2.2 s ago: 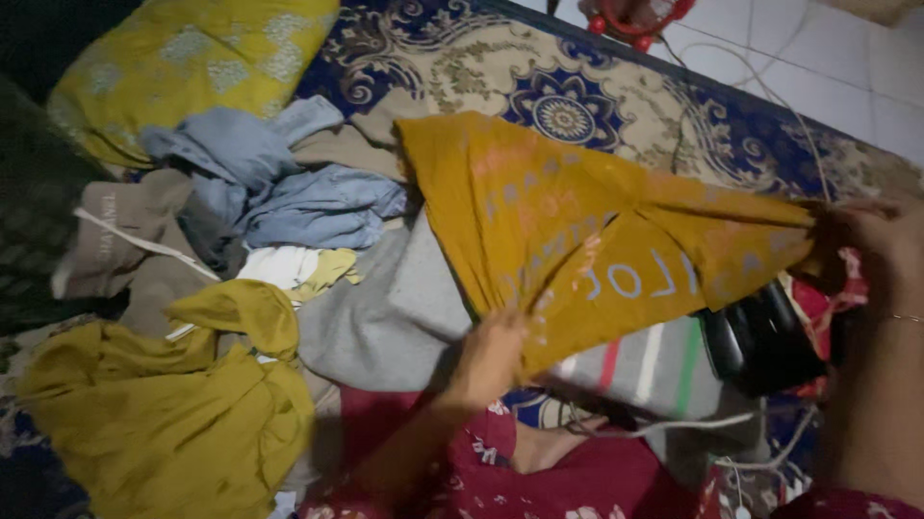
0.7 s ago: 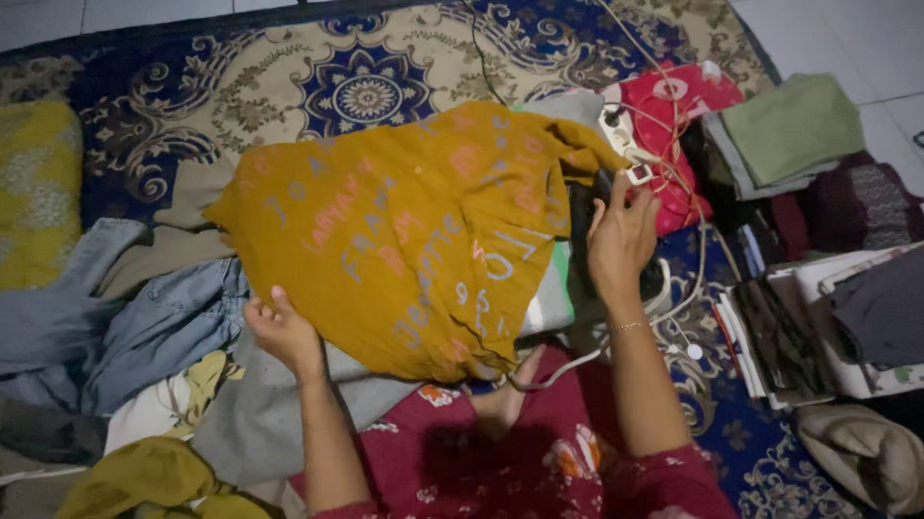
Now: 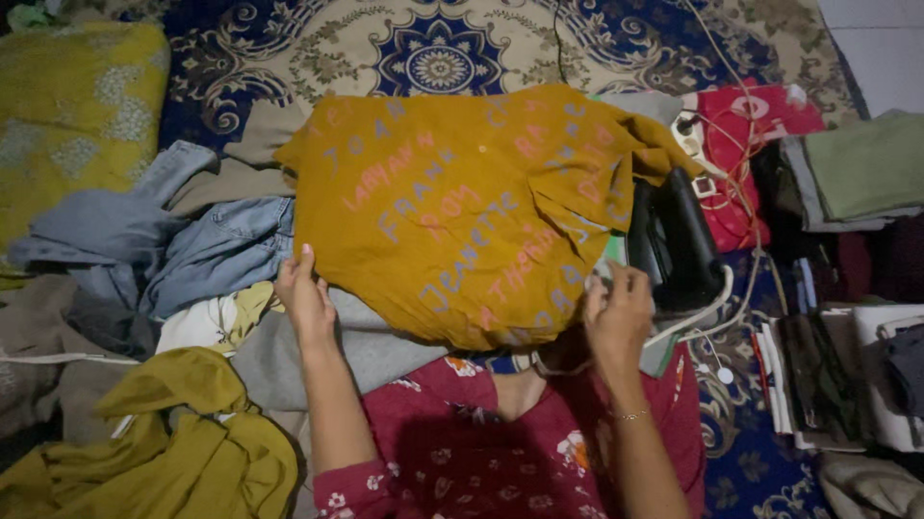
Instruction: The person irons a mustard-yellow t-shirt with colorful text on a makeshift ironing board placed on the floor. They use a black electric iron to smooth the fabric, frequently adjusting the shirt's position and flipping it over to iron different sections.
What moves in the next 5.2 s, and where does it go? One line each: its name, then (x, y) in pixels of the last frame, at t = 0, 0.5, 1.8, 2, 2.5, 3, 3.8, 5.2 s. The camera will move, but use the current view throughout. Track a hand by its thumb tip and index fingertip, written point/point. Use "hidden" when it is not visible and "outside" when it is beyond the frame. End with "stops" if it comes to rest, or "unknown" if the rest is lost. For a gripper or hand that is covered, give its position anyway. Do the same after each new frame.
mustard-yellow t-shirt with colorful text: (462, 213) (460, 217) (520, 186) (538, 177) (519, 104) (467, 4) (435, 203) (431, 209)
black electric iron: (676, 242) (676, 242) (676, 242) (676, 242) (676, 242) (676, 242) (676, 242) (888, 298)
left hand: (307, 249)/(304, 253) (302, 256)/(305, 253) (344, 145)/(357, 133) (236, 110)/(246, 92) (205, 47)/(193, 30) (138, 99)/(105, 81) (285, 316)/(224, 326) (498, 313)/(504, 295)
right hand: (591, 281)/(609, 261) (611, 227)/(617, 219) (666, 363)/(664, 338) (709, 217)/(710, 190) (699, 36)/(704, 19) (740, 137)/(745, 123) (807, 253)/(819, 240) (874, 332)/outside

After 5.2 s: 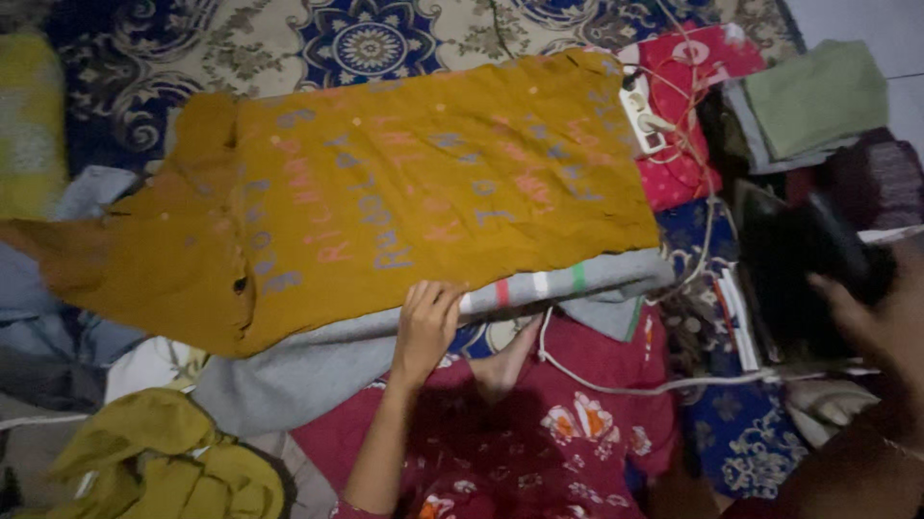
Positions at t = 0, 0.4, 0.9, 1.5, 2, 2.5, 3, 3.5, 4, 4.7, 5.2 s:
black electric iron: (816, 252) (554, 230) (499, 252) (415, 274) (399, 285) (476, 262) (325, 296) (365, 294) (368, 295) (318, 288) (560, 244)
left hand: (454, 305)/(458, 286) (327, 334)/(325, 315) (275, 346)/(277, 339) (265, 348)/(268, 345) (276, 281)/(256, 297) (271, 285)/(243, 292) (271, 284)/(250, 284) (261, 285)/(252, 284) (249, 287)/(258, 294) (249, 300)/(256, 295) (323, 264)/(294, 234)
right hand: (813, 284)/(870, 267) (598, 233)/(594, 191) (485, 285)/(509, 239) (401, 293)/(427, 248) (386, 300)/(422, 265) (489, 279)/(521, 241) (316, 328)/(343, 282) (367, 319)/(393, 278) (384, 317)/(412, 282) (303, 292)/(317, 278) (552, 255)/(594, 222)

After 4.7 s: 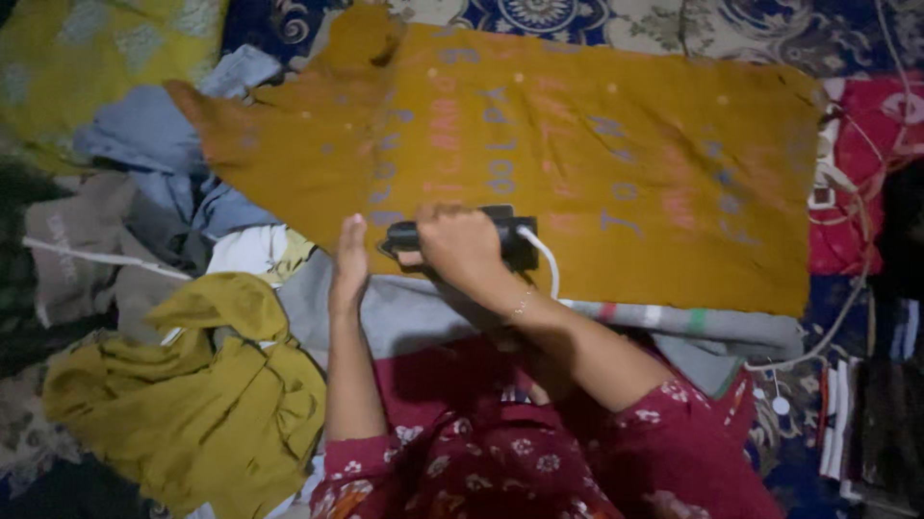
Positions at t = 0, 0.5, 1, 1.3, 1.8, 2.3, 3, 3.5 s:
black electric iron: (459, 239) (762, 283) (735, 267) (684, 276) (610, 139) (590, 194) (534, 109) (513, 75)
left hand: (357, 220)/(360, 216) (453, 210)/(434, 171) (473, 212)/(452, 166) (469, 208)/(449, 167) (465, 206)/(431, 167) (440, 177)/(406, 135) (441, 174)/(401, 132) (438, 170)/(391, 131)
right hand: (427, 233)/(444, 223) (703, 273)/(766, 253) (668, 276)/(718, 242) (618, 295)/(662, 259) (552, 115)/(597, 109) (527, 174)/(576, 159) (476, 82)/(523, 72) (456, 49)/(504, 34)

